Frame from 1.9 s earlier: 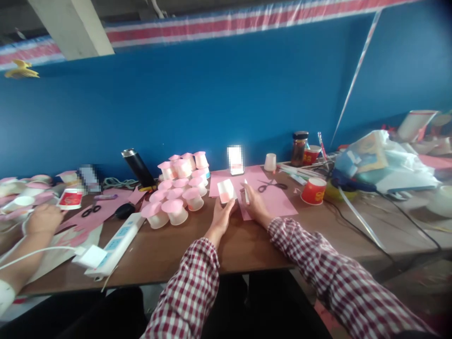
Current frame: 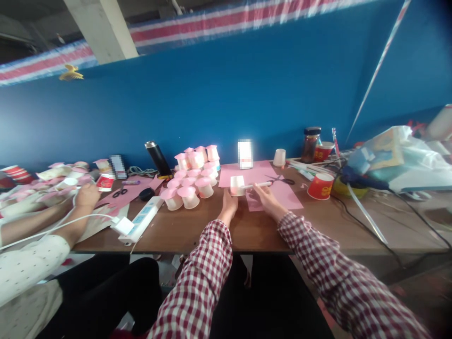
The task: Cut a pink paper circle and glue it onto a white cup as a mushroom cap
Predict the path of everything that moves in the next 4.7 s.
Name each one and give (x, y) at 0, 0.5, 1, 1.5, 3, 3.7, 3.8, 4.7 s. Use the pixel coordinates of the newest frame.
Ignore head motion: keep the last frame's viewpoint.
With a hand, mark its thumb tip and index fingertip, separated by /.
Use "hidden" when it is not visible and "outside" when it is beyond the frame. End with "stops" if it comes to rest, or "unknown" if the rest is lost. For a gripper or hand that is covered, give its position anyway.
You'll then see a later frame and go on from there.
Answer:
white glue tube: (262, 185) (264, 184) (263, 184) (265, 184) (260, 191) (255, 194) stops
right hand: (254, 183)/(249, 188) (256, 182)/(251, 185) (258, 181)/(251, 188) (257, 182)/(252, 188) (251, 190)/(249, 193) (247, 194)/(243, 192) stops

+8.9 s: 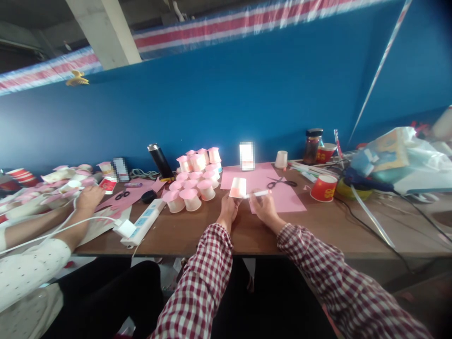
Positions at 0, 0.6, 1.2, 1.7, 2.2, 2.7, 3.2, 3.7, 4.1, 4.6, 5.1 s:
left hand: (239, 193)/(239, 192) (239, 193)/(239, 190) (238, 194)/(237, 191) (238, 195)/(239, 191) (238, 193)/(238, 189) (235, 192)/(235, 190) (240, 193)/(239, 190) (247, 191)/(249, 192) (248, 191)/(251, 194) (239, 196)/(242, 194) (235, 200)/(238, 195)
right hand: (251, 194)/(249, 199) (253, 192)/(250, 195) (251, 193)/(250, 199) (253, 192)/(250, 197) (253, 192)/(250, 197) (257, 190)/(252, 194) (251, 197)/(250, 189) (252, 196)/(252, 187) (255, 194)/(255, 186) (254, 198)/(251, 190) (250, 198)/(251, 187)

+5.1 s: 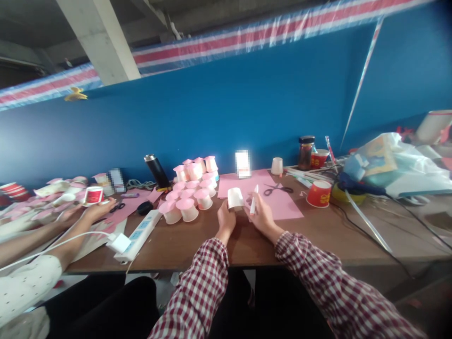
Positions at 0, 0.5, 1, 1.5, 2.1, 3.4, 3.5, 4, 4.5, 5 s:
right hand: (247, 207)/(247, 195) (244, 211)/(243, 199) (248, 209)/(244, 198) (254, 197)/(250, 195) (254, 201)/(252, 204) stops

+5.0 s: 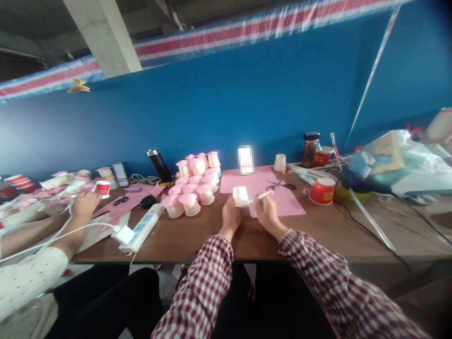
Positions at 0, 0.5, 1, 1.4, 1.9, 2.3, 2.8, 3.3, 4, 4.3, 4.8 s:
white glue tube: (263, 195) (264, 195) (263, 195) (263, 195) (265, 194) (264, 194) (264, 194) (265, 194) (266, 194) (256, 200) (255, 205)
left hand: (235, 208)/(240, 200) (235, 208)/(240, 200) (235, 209)/(240, 200) (236, 209)/(239, 200) (236, 209)/(240, 199) (236, 210)/(240, 200) (236, 208)/(241, 203) (237, 208)/(241, 203) (237, 204)/(239, 198) (232, 199)/(234, 195) (238, 200)/(240, 199)
right hand: (255, 197)/(254, 201) (256, 196)/(254, 199) (255, 197)/(254, 201) (255, 197)/(255, 202) (257, 196)/(255, 199) (256, 196)/(255, 200) (256, 196)/(256, 202) (257, 195)/(256, 200) (260, 192)/(257, 198) (250, 200)/(249, 197) (248, 204)/(247, 205)

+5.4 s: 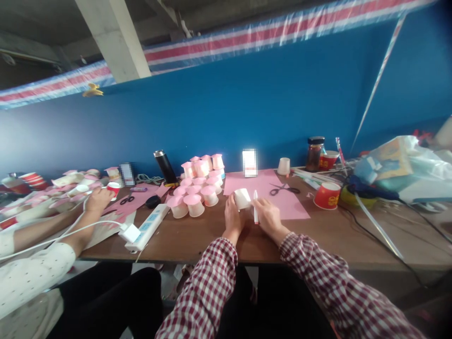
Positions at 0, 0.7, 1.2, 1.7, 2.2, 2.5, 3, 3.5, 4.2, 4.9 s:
white glue tube: (256, 207) (270, 199) (271, 197) (264, 200) stops
left hand: (245, 205)/(235, 192) (237, 204)/(240, 200) stops
right hand: (254, 206)/(251, 207) (264, 196)/(261, 193) (265, 195)/(261, 194) (255, 204)/(255, 210) stops

